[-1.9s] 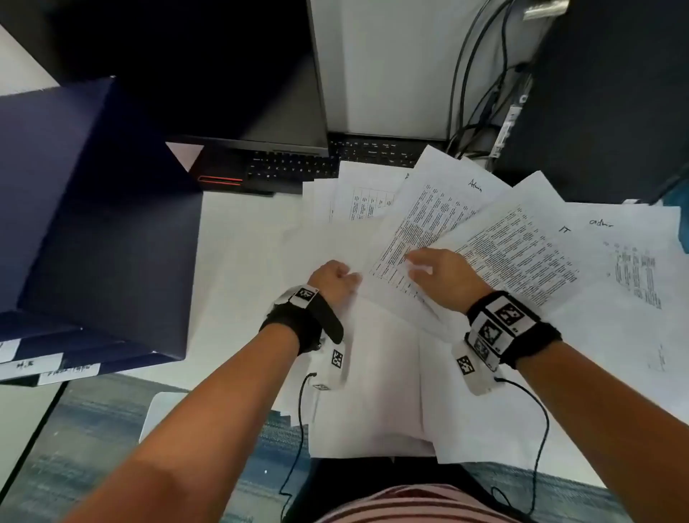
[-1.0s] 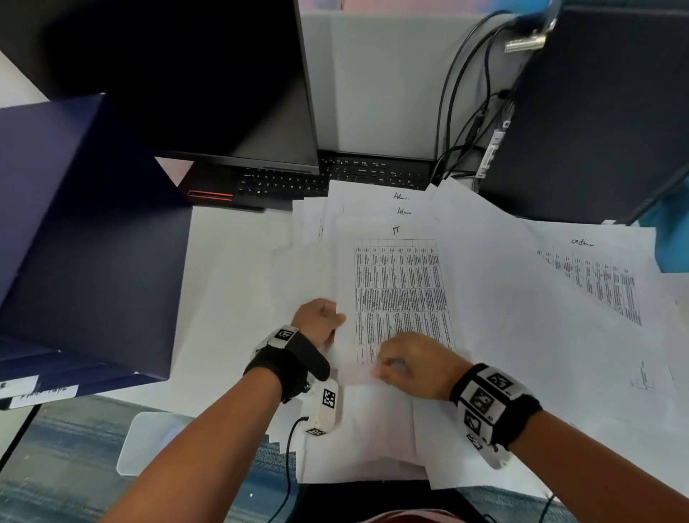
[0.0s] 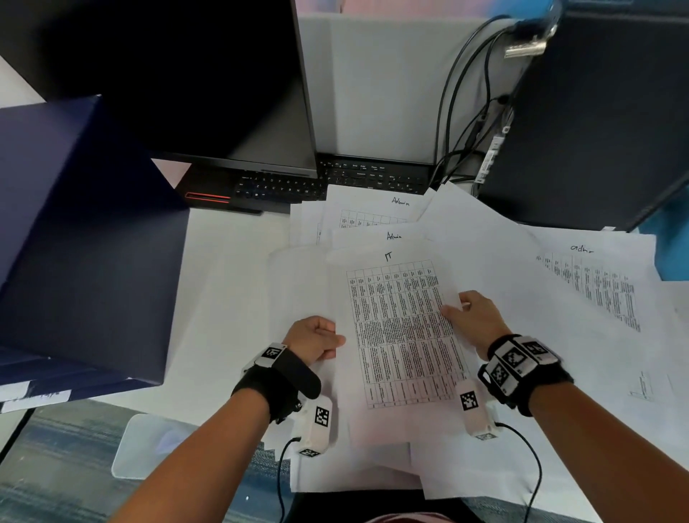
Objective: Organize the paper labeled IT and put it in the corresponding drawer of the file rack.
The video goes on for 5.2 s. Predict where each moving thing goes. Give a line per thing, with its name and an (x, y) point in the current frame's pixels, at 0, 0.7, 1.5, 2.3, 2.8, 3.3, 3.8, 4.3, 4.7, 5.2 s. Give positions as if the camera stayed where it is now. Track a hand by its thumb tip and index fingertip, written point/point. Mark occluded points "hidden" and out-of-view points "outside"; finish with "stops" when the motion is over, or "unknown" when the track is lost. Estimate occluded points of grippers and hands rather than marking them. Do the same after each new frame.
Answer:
printed sheets with IT page on top: (401, 334) (378, 317) (366, 306) (282, 268) (258, 257) (246, 265) (233, 270) (232, 265) (235, 273) (235, 273)
stack of blank white sheets: (506, 280) (506, 280) (506, 280) (506, 280) (506, 280) (506, 280) (506, 280) (506, 280) (445, 282) (497, 294)
left hand: (345, 342)/(335, 332) (314, 318)/(314, 318) (256, 317)/(258, 316) (194, 256)/(201, 251) (258, 306)/(240, 279) (248, 316)/(228, 287) (255, 315)/(233, 283) (255, 311)/(241, 285) (375, 316)/(362, 308) (372, 329)/(364, 327)
right hand: (442, 306)/(451, 300) (428, 316)/(438, 312) (414, 299)/(413, 307) (332, 266)/(327, 270) (306, 251)/(307, 248) (296, 262)/(296, 264) (289, 266)/(290, 264) (349, 279)/(340, 292) (444, 314)/(468, 294) (499, 302)/(521, 292)

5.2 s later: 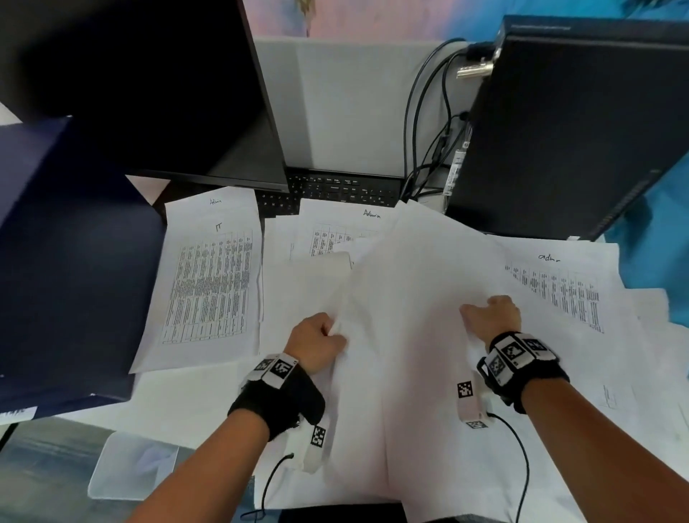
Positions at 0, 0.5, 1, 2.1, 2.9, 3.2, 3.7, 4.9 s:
stack of blank white sheets: (415, 307) (426, 311) (436, 314) (437, 331) (439, 321) (426, 290) (389, 304) (384, 239)
left hand: (339, 341)/(330, 339) (361, 333)/(371, 324) (372, 336)/(360, 312) (393, 347)/(372, 325) (403, 312)/(385, 311) (373, 293)/(361, 308) (349, 305)/(335, 302) (329, 261)/(305, 236)
right hand: (467, 311)/(490, 302) (467, 306)/(494, 300) (487, 317)/(522, 312) (483, 323)/(510, 304) (480, 314)/(502, 302) (499, 256)/(511, 258) (438, 310)/(447, 299) (435, 261)/(437, 226)

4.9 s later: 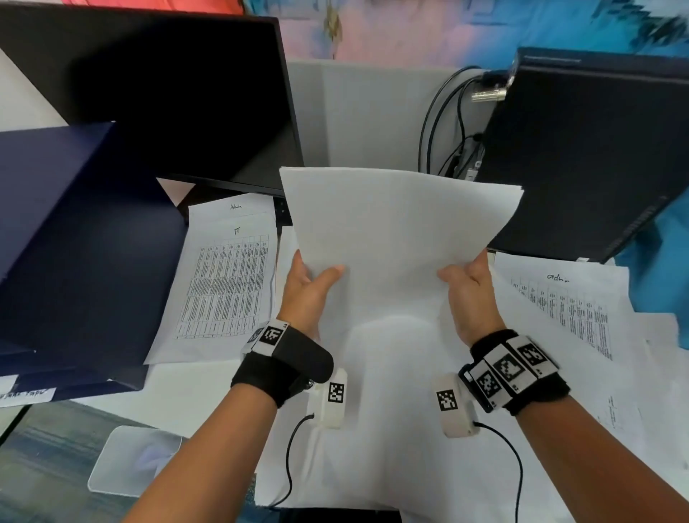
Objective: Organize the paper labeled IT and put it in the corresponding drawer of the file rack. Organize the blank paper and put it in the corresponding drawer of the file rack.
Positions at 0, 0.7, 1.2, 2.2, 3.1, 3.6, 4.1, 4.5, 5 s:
stack of blank white sheets: (395, 248) (293, 288) (227, 320) (211, 323) stops
stack of blank white sheets: (506, 334) (506, 334) (506, 334) (506, 334) (469, 371) (412, 358) (395, 368) (406, 376) (395, 372)
left hand: (342, 265)/(320, 241) (231, 307)/(218, 275) (183, 345)/(177, 325) (302, 339)/(298, 318) (401, 310)/(392, 310) (343, 292)/(336, 286) (346, 335)/(335, 318) (364, 349)/(355, 334) (341, 325)/(308, 312)
right hand: (443, 272)/(448, 238) (355, 275)/(350, 261) (283, 312)/(274, 302) (426, 323)/(420, 310) (451, 339)/(462, 320) (474, 285)/(487, 277) (451, 336)/(464, 339) (455, 335)/(464, 338) (446, 325)/(445, 327)

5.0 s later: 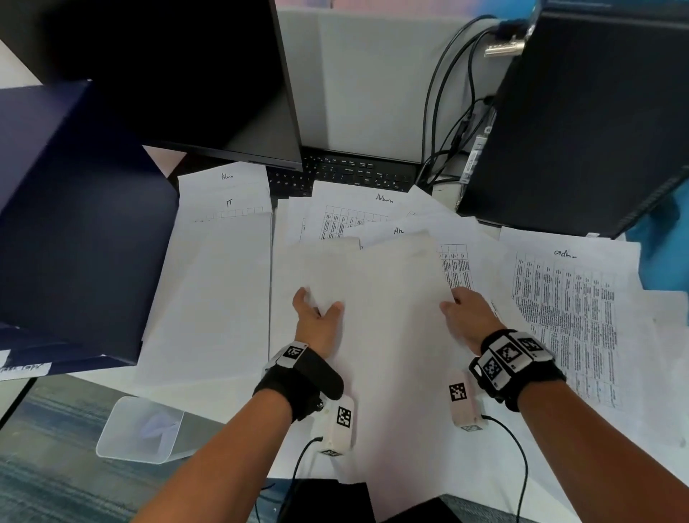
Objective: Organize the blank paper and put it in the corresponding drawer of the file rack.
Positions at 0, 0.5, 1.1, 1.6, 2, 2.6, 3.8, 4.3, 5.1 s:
stack of blank white sheets: (393, 350) (381, 284) (337, 193) (347, 226) (341, 178) (336, 170) (308, 192) (286, 177) (204, 297)
left hand: (339, 301)/(304, 288) (307, 255)/(322, 266) (249, 221)/(264, 208) (301, 279)/(299, 277) (273, 229)/(265, 217) (274, 193)/(260, 171) (238, 151)/(208, 109) (227, 188)/(228, 173) (181, 319)/(171, 298)
right hand: (447, 302)/(446, 304) (440, 254)/(436, 245) (421, 201)/(421, 185) (403, 242)/(401, 224) (414, 210)/(409, 191) (409, 191)/(415, 169) (381, 197)/(391, 174) (373, 208)/(369, 206) (271, 300)/(271, 288)

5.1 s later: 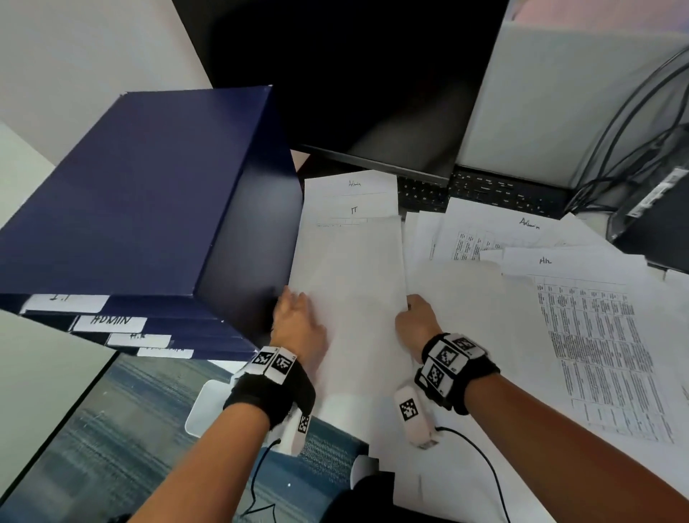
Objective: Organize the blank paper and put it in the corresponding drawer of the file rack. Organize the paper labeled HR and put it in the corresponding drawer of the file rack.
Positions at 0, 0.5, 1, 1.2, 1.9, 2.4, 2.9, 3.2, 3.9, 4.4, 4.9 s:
thin stack of blank white sheets: (463, 324) (463, 324) (453, 359) (469, 373) (483, 413) (466, 324) (452, 322) (411, 305) (344, 312) (346, 304) (353, 312)
printed sheets labeled HR: (592, 350) (592, 350) (592, 350) (592, 350) (592, 350) (592, 350) (592, 350) (592, 350) (592, 350) (592, 350) (629, 365)
left hand: (318, 324)/(304, 300) (347, 348)/(329, 314) (402, 337)/(390, 312) (423, 337)/(406, 308) (439, 342)/(416, 307) (420, 291)/(412, 291) (388, 300)/(380, 291) (355, 310)/(342, 281) (322, 321)/(316, 300) (394, 316)/(383, 292) (529, 336)/(501, 317)
right hand: (408, 317)/(401, 304) (434, 315)/(435, 313) (499, 336)/(515, 335) (542, 355)/(537, 352) (546, 368)/(544, 364) (521, 319)/(512, 314) (506, 325)/(506, 322) (459, 309)/(455, 303) (398, 319)/(395, 312) (554, 328)/(537, 317) (627, 368)/(667, 352)

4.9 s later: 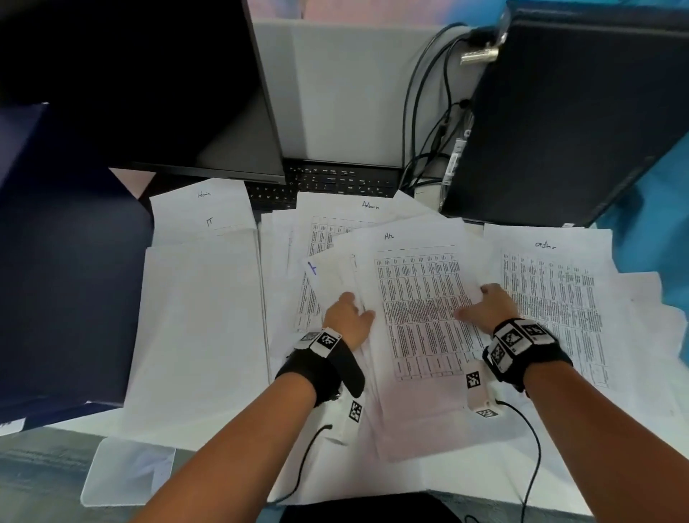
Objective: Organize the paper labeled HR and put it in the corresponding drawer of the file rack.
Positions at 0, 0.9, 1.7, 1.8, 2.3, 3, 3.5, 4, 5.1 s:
printed sheets labeled HR: (425, 318) (437, 322) (430, 328) (431, 328) (429, 332) (459, 349) (449, 333) (393, 258) (258, 270)
left hand: (373, 310)/(354, 298) (382, 314)/(395, 309) (363, 308)/(358, 302) (370, 310)/(371, 302) (348, 302)/(339, 293) (414, 332)/(432, 288) (389, 304)/(380, 286) (337, 248)/(323, 234) (200, 270)/(205, 280)
right hand: (458, 315)/(487, 293) (467, 311)/(472, 309) (463, 312)/(471, 302) (463, 312)/(470, 304) (461, 308)/(463, 303) (489, 307)/(478, 298) (466, 295)/(466, 292) (436, 240)/(430, 215) (331, 252)/(332, 232)

